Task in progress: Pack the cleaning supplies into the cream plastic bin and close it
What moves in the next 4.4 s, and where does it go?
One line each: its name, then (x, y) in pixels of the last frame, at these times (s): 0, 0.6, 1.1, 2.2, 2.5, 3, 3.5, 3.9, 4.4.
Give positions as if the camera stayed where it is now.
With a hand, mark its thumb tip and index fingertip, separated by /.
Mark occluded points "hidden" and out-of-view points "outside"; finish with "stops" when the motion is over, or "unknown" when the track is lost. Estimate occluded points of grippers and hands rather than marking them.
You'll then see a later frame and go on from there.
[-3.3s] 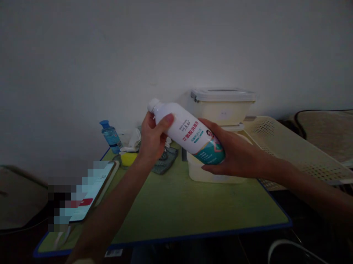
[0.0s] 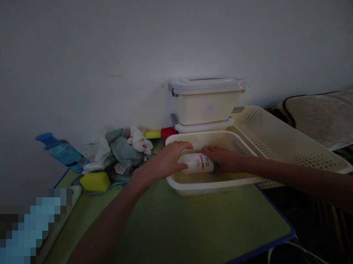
left hand: (185, 165)/(193, 149) (183, 163)/(184, 135) (176, 158)/(185, 136) (172, 148)/(178, 131) (172, 148)/(180, 132) (172, 148)/(180, 132) (171, 148)/(176, 131) stops

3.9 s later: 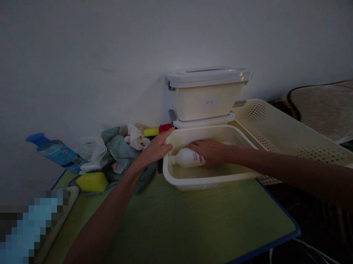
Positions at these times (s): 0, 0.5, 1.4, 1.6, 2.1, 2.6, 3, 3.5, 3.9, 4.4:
white disinfectant bottle with teal label: (197, 158) (198, 158) (198, 158) (198, 158) (200, 157) (200, 157) (200, 158) (205, 157) stops
grey-green cleaning cloth: (147, 178) (147, 178) (147, 178) (147, 178) (147, 178) (147, 178) (147, 178) (147, 178) (147, 178) (138, 168)
left hand: (169, 146)/(175, 127) (170, 147)/(174, 128) (170, 146)/(173, 127) (170, 146)/(174, 127) (170, 146)/(174, 127) (169, 146)/(174, 127) (169, 145)/(177, 130) (167, 139)/(163, 126) (131, 154)/(131, 143) (138, 172)/(135, 155)
right hand: (203, 165)/(191, 152) (203, 166)/(191, 153) (204, 170)/(190, 153) (206, 170)/(190, 152) (213, 163)/(202, 153) (212, 162)/(203, 157) (212, 162)/(200, 154) (208, 160)/(201, 149) (140, 169)/(137, 164) (139, 190)/(135, 191)

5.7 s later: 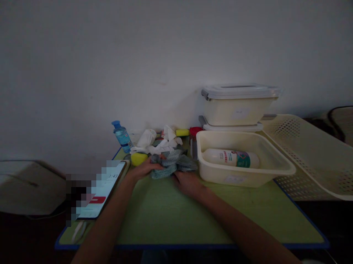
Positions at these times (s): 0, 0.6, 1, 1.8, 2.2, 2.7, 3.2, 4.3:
grey-green cleaning cloth: (172, 163) (180, 159) (179, 155) (181, 150) (179, 157) (177, 165) stops
crumpled grey-green cleaning cloth: (158, 143) (163, 152) (153, 149) (164, 142) (168, 148) (169, 150) (170, 135) (168, 134)
crumpled white tissue: (168, 139) (168, 139) (168, 139) (168, 139) (168, 139) (168, 139) (142, 143) (153, 146)

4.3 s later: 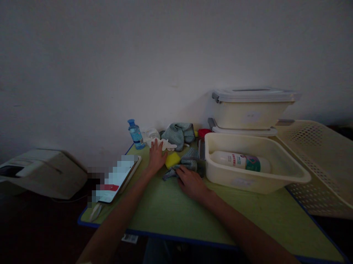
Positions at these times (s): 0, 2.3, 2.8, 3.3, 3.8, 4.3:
grey-green cleaning cloth: (185, 164) (167, 162) (165, 166) (167, 179) (170, 188) (170, 181)
right hand: (180, 178)/(176, 175) (188, 176)/(179, 168) (177, 186)/(174, 184) (197, 197)/(193, 198) (200, 219)/(195, 214) (218, 194)/(204, 191)

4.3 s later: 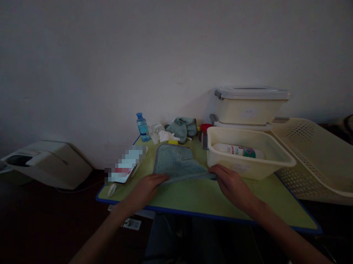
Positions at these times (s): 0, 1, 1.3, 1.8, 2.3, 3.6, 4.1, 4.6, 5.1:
grey-green cleaning cloth: (178, 166) (176, 149) (177, 148) (181, 186) (181, 200) (180, 186) (180, 183) (181, 189) (183, 193)
left hand: (159, 183)/(171, 177) (131, 122)/(131, 121) (131, 125)/(135, 124) (140, 207)/(145, 207) (139, 206)/(143, 207) (161, 174)/(163, 171) (162, 167)/(162, 167) (158, 169)/(156, 167) (159, 169)/(159, 173)
right hand: (219, 175)/(208, 174) (227, 119)/(225, 120) (228, 122)/(224, 121) (234, 210)/(225, 213) (229, 218)/(225, 221) (206, 176)/(195, 167) (207, 178)/(197, 172) (215, 184)/(207, 176) (211, 178)/(213, 182)

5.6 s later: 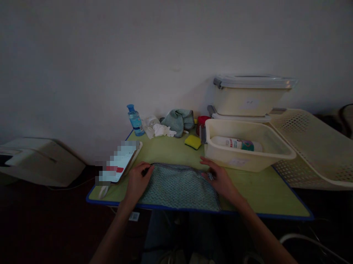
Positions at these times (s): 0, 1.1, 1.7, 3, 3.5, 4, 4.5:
grey-green cleaning cloth: (178, 188) (185, 189) (184, 190) (183, 191) (185, 191) stops
open cream plastic bin: (245, 145) (256, 145) stops
right hand: (203, 172)/(200, 164) (212, 170)/(214, 150) (212, 176)/(212, 175) (212, 175)/(214, 177) (213, 173)/(216, 177) (213, 170)/(219, 177) (213, 170)/(220, 177)

